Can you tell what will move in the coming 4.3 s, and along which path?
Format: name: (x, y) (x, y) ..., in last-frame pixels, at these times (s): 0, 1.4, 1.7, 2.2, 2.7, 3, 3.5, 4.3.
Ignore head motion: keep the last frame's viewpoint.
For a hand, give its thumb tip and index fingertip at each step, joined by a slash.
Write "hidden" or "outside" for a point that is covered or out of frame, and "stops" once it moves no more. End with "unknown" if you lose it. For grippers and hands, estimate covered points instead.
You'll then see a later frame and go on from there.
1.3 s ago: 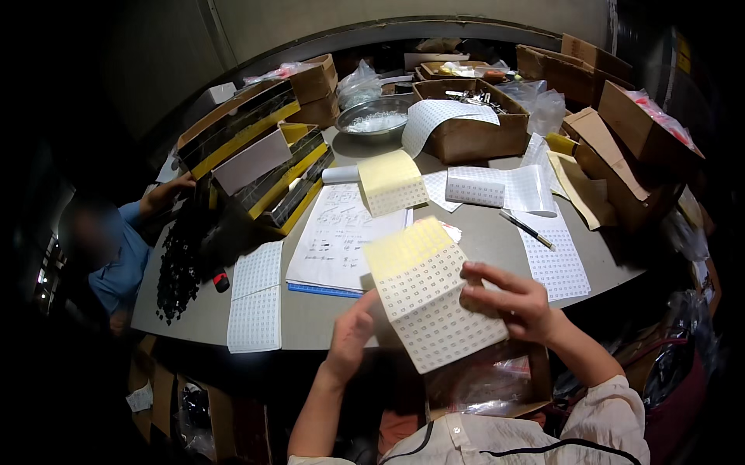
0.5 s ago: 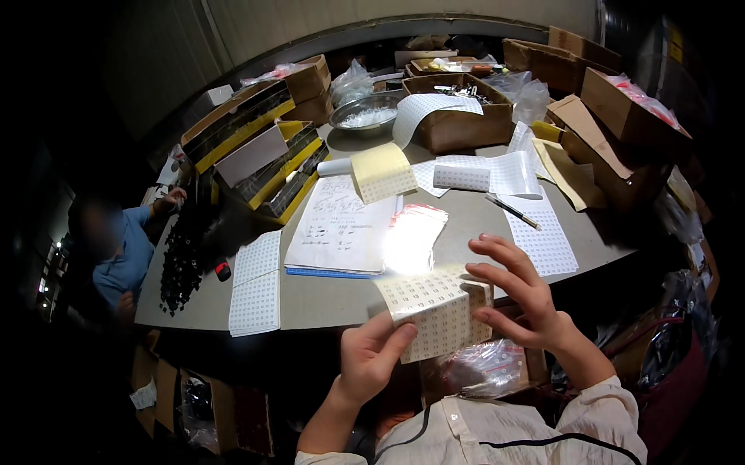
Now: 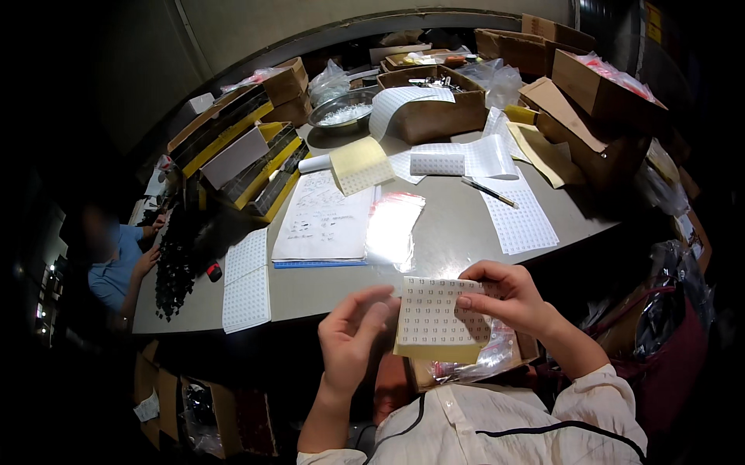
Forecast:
yellow-backed number sticker sheet: (442, 316) (415, 304) (417, 305) (426, 315) (421, 308) (418, 317) (400, 330) (382, 313)
open cardboard box of zip bags: (480, 358) (480, 358) (480, 358) (480, 358) (480, 358) (480, 358) (469, 344) (471, 349)
left hand: (383, 309)/(387, 289) (386, 306)/(377, 294) (389, 305)/(380, 294) (397, 348)/(402, 341) (387, 346)/(394, 340) (393, 345)/(390, 340) (368, 330)/(364, 324) (353, 317)/(349, 306)
right hand: (463, 306)/(458, 294) (461, 319)/(462, 311) (460, 318)/(466, 311) (477, 317)/(468, 308) (474, 331)/(467, 306) (479, 303)/(475, 296) (514, 315)/(521, 304) (465, 172)/(469, 152)

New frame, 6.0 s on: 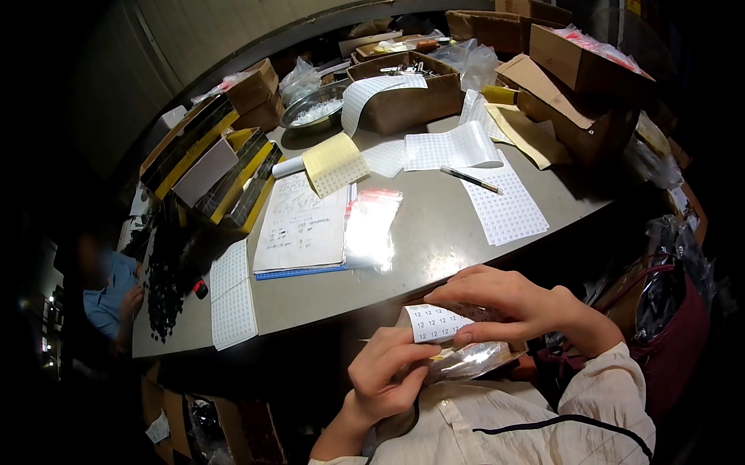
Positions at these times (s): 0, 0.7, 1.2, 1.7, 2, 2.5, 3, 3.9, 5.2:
yellow-backed number sticker sheet: (447, 353) (448, 347) (441, 354) (431, 351) (430, 348) (423, 349) (449, 366) (454, 361) (420, 339)
curled white number 12 sticker sheet: (442, 322) (444, 312) (434, 317) (425, 323) (424, 322) (425, 319) (468, 349) (481, 345) (422, 308)
clear zip bag with red stripe: hidden hidden hidden hidden hidden hidden hidden (371, 228) (405, 235)
left hand: (418, 364)/(430, 350) (426, 355)/(430, 342) (415, 351)/(415, 342) (404, 344)/(406, 334) (405, 344)/(406, 336) (394, 347)/(391, 341) (423, 362)/(426, 355) (440, 359)/(445, 350) (394, 331)/(389, 318)
right hand: (463, 343)/(435, 300) (457, 331)/(445, 286) (452, 336)/(438, 299) (446, 334)/(430, 311) (446, 333)/(433, 306) (458, 321)/(453, 303) (506, 269)/(411, 266) (439, 295)/(414, 273) (444, 237)/(443, 229)

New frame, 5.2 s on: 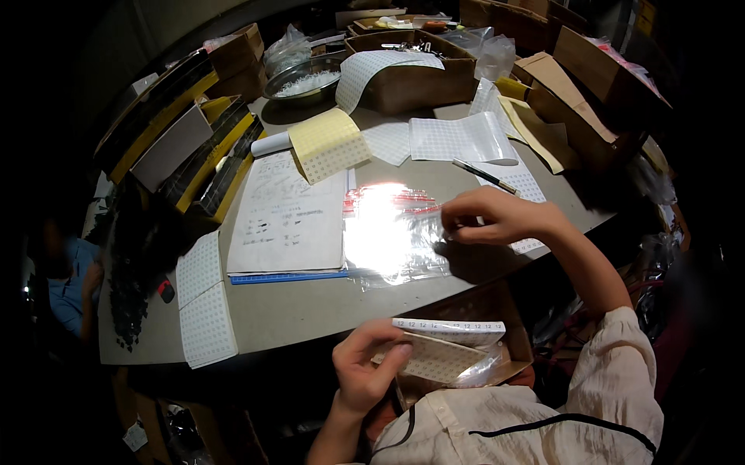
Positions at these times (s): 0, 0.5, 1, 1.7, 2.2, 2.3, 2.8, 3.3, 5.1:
yellow-backed number sticker sheet: (435, 358) (428, 345) (442, 337) (442, 353) (453, 357) (457, 345) (454, 329) (419, 345) (444, 345)
curled white number 12 sticker sheet: (448, 329) (438, 312) (440, 318) (448, 322) (457, 322) (460, 324) (459, 339) (474, 362) (440, 307)
clear zip bag with red stripe: (419, 237) (447, 242) (463, 245) stops
left hand: (404, 349)/(400, 334) (398, 344)/(394, 337) (400, 350)/(400, 345) (407, 353)/(405, 344) (420, 354)/(419, 343) (422, 357)/(426, 346) (429, 362)/(438, 355) (449, 386)/(440, 394) (415, 327)/(409, 320)
right hand: (462, 242)/(459, 231) (467, 252)/(473, 235) (497, 307)/(483, 285) (509, 324)/(496, 300) (499, 325)/(486, 300) (499, 324)/(486, 300) (493, 340)/(486, 317) (499, 345)/(494, 323) (486, 299)/(483, 286)

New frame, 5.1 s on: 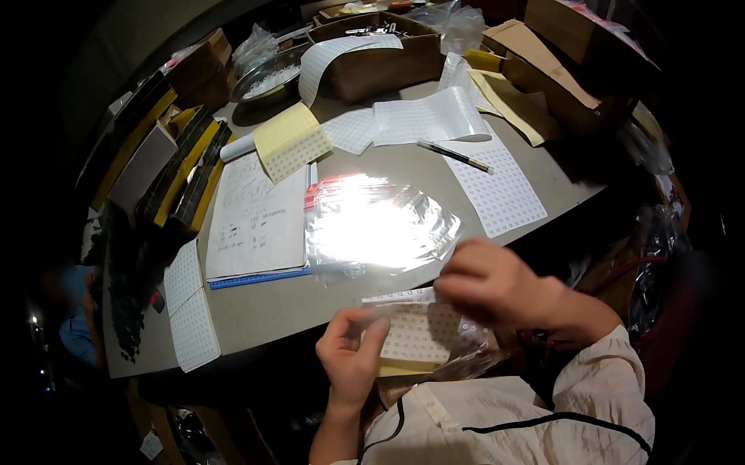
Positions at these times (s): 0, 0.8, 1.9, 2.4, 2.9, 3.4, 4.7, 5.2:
yellow-backed number sticker sheet: (414, 337) (411, 332) (396, 338) (426, 320) (428, 321) (422, 328) stops
curled white number 12 sticker sheet: (407, 298) (407, 298) (389, 305) (420, 293) (423, 295) (418, 313) (411, 300) (417, 298)
flat white number sticker sheet: (495, 187) (495, 187) (489, 172) (521, 158) stops
clear zip bag with red stripe: hidden (377, 223) (439, 211) (439, 211) (439, 211) (439, 211) hidden hidden
left hand: (383, 319)/(376, 313) (379, 322)/(373, 314) (360, 332)/(347, 327) (387, 321)/(378, 314) (389, 326)/(381, 318) (397, 333)/(403, 326) (386, 328)/(379, 320) (387, 328)/(380, 319)
right hand: (456, 287)/(451, 274) (408, 232)/(412, 215) (474, 207)/(474, 178) (545, 188)/(537, 166) (482, 219)/(477, 198) (445, 316)/(440, 301) (421, 208)/(430, 190) (416, 205)/(411, 196)

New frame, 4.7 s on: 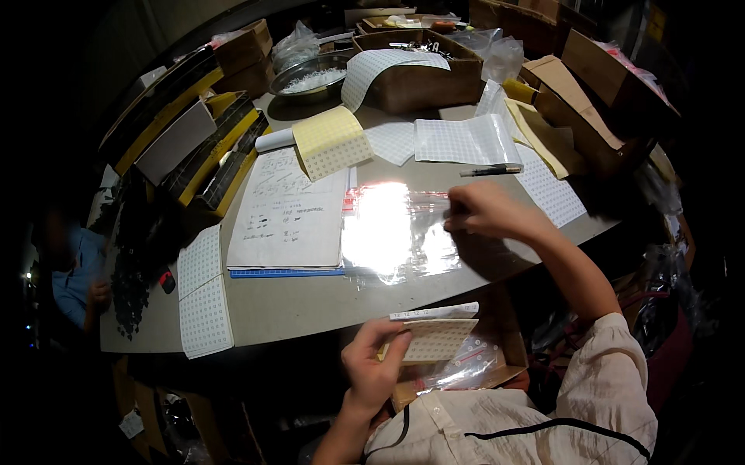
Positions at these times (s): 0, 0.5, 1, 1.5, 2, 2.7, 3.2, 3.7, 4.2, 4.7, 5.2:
yellow-backed number sticker sheet: (433, 341) (439, 340) (440, 342) (436, 339) (432, 344) (445, 342) (448, 343) (436, 348) (437, 341) (432, 340) (417, 339)
curled white number 12 sticker sheet: (434, 312) (441, 310) (427, 321) (426, 312) (435, 314) (450, 311) (431, 321) (425, 327) (443, 314) (434, 311) (410, 315)
clear zip bag with red stripe: (428, 230) (443, 229) (463, 228) (463, 228) hidden hidden hidden hidden hidden hidden hidden
clear zip bag with red stripe: hidden hidden hidden (381, 232) (451, 223) (460, 225) (468, 227) (468, 227) hidden hidden hidden
clear zip bag with red stripe: hidden hidden hidden hidden hidden hidden hidden (382, 231) (413, 229) (429, 227) (449, 224)
left hand: (406, 337)/(401, 328) (409, 336)/(404, 327) (413, 340)/(415, 330) (404, 335)/(402, 327) (404, 338)/(400, 330) (418, 336)/(414, 327) (420, 338)/(422, 331) (422, 338)/(424, 331) (413, 337)/(411, 327) (402, 338)/(397, 328) (381, 341)/(376, 335)
right hand: (450, 225)/(459, 210) (446, 222)/(443, 213) (444, 324)/(442, 308) (461, 305)/(440, 289) (453, 214)/(453, 196) (432, 238)/(428, 226) (440, 327)/(437, 309) (441, 332)/(432, 322) (435, 228)/(440, 216) (408, 215)/(409, 200) (461, 313)/(457, 292)

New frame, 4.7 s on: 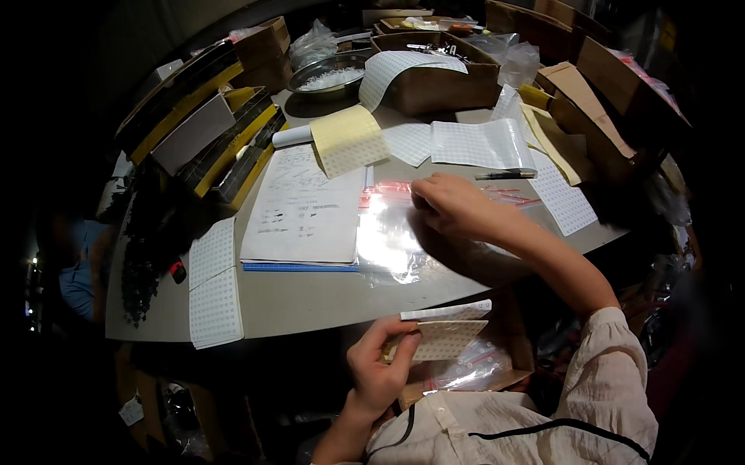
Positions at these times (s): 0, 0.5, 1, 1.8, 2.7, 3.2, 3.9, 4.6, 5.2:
yellow-backed number sticker sheet: (442, 341) (427, 338) (428, 343) (414, 341) (412, 344) (422, 348) (440, 369) (445, 377) (437, 379)
curled white number 12 sticker sheet: (446, 312) (422, 314) (423, 312) (412, 309) (407, 313) (420, 324) (436, 333) (444, 326) (462, 349)
clear zip bag with red stripe: (444, 228) (464, 226) (464, 226) hidden hidden hidden hidden hidden hidden
clear zip bag with red stripe: hidden hidden hidden (396, 230) (402, 232) (434, 232) (466, 231) stops
left hand: (412, 337)/(408, 326) (392, 339)/(387, 333) (398, 336)/(391, 332) (378, 332)/(370, 328) (375, 339)/(368, 332) (386, 353)/(381, 342) (397, 369)/(394, 360) (409, 376)/(417, 365) (408, 378)/(422, 369)
right hand: (423, 216)/(425, 201) (472, 314)/(469, 293) (480, 311)/(472, 299) (442, 250)/(437, 240) (440, 228)/(441, 215) (442, 232)/(444, 214) (475, 331)/(460, 326) (475, 334)/(463, 308) (492, 354)/(478, 325)

